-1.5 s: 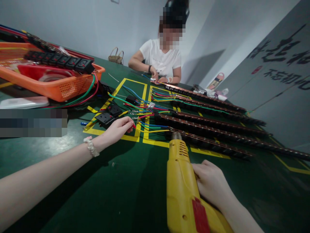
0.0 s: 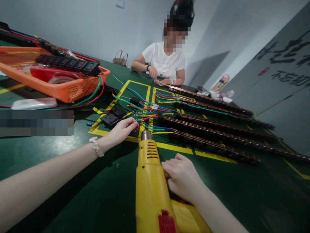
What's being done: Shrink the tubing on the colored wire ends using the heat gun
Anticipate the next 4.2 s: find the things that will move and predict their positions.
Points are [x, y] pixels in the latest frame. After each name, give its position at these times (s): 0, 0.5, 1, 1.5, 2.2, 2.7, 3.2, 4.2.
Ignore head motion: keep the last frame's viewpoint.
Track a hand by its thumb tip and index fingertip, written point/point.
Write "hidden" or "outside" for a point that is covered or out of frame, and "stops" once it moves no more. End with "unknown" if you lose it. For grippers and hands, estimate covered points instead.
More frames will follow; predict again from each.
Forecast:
yellow heat gun: [154, 191] [186, 189] [185, 193] [185, 193] [180, 195] [156, 194] [139, 193] [179, 195]
left hand: [138, 123]/[138, 128] [139, 127]/[137, 133] [140, 127]/[138, 133] [139, 125]/[137, 131] [139, 124]/[133, 134] stops
right hand: [170, 175]/[167, 175] [197, 173]/[193, 179] [197, 176]/[192, 180] [196, 176]/[191, 181] [190, 177]/[187, 183] [170, 176]/[168, 178] [159, 177]/[156, 177] [192, 179]/[186, 183]

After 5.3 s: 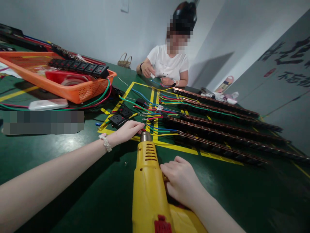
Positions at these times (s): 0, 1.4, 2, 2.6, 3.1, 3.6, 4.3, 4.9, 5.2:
yellow heat gun: [151, 193] [187, 189] [187, 189] [174, 192] [153, 191] [165, 204] [180, 201] [195, 194] [195, 195]
left hand: [144, 124]/[138, 133] [145, 125]/[139, 134] [145, 125]/[138, 134] [145, 123]/[139, 133] [145, 123]/[139, 133] [144, 132]/[136, 141] [139, 128]/[135, 138] [141, 126]/[138, 135] [142, 128]/[140, 135]
right hand: [169, 177]/[166, 178] [199, 177]/[196, 159] [180, 151]/[180, 146] [171, 153]/[168, 144] [150, 153]/[150, 139] [160, 165]/[157, 145] [177, 164]/[172, 147] [192, 158]/[181, 165] [191, 158]/[182, 173]

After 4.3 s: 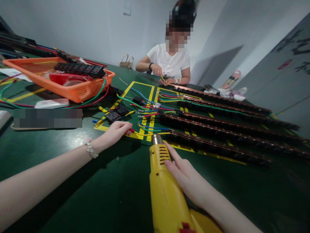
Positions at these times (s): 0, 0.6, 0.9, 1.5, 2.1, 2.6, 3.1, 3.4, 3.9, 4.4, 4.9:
yellow heat gun: [168, 196] [187, 192] [187, 192] [185, 191] [162, 189] [144, 189] [144, 190] [158, 189] [185, 186] [185, 187] [177, 190]
yellow-sleeved wire with red end: [151, 135] [152, 134] [152, 134] [152, 135] [151, 131] [152, 132] [153, 132] [156, 131] [153, 131] [152, 132] [151, 133]
left hand: [133, 125]/[129, 134] [134, 122]/[132, 132] [135, 124]/[134, 131] [135, 124]/[135, 132] [135, 122]/[135, 130] [136, 125]/[136, 130] [138, 128]/[137, 130] [138, 132]/[136, 130] [137, 129]/[136, 130] [135, 124]/[135, 132] [135, 124]/[134, 132]
right hand: [166, 159]/[165, 144] [184, 154]/[176, 162] [184, 154]/[177, 170] [182, 153]/[175, 169] [159, 149]/[159, 169] [143, 148]/[149, 169] [145, 150]/[149, 171] [157, 151]/[156, 169] [184, 150]/[176, 163] [184, 149]/[176, 162] [175, 153]/[173, 171]

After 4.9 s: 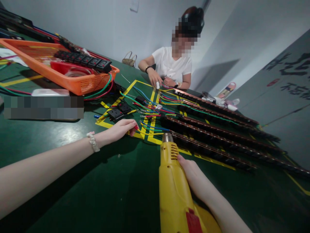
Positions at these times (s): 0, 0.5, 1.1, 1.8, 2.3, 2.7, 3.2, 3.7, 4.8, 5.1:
yellow heat gun: [176, 190] [145, 193] [142, 192] [176, 189] [177, 189] [176, 189] [145, 192] [137, 191] [177, 188] [169, 190]
right hand: [176, 154]/[171, 172] [146, 153]/[148, 173] [145, 153]/[144, 172] [178, 156]/[174, 173] [178, 154]/[174, 173] [176, 154]/[175, 174] [148, 153]/[151, 173] [141, 153]/[144, 173] [180, 154]/[174, 169] [171, 154]/[169, 174]

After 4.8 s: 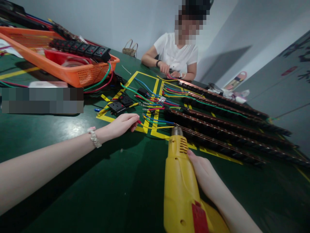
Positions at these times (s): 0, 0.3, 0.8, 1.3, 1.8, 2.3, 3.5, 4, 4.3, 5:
yellow heat gun: [182, 183] [174, 185] [150, 189] [148, 189] [168, 189] [185, 181] [149, 186] [145, 185] [145, 185] [185, 181]
right hand: [186, 149]/[179, 164] [176, 149]/[173, 168] [151, 149]/[157, 170] [152, 150]/[155, 171] [172, 152]/[167, 170] [189, 148]/[182, 164] [151, 147]/[153, 167] [147, 146]/[151, 166] [149, 148]/[153, 169] [187, 149]/[182, 166]

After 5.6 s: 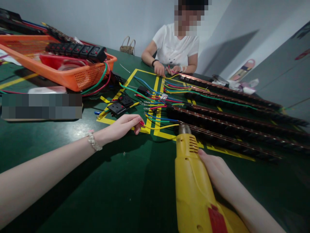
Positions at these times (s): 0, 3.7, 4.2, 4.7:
yellow heat gun: [195, 183] [181, 223] [175, 192] [173, 182]

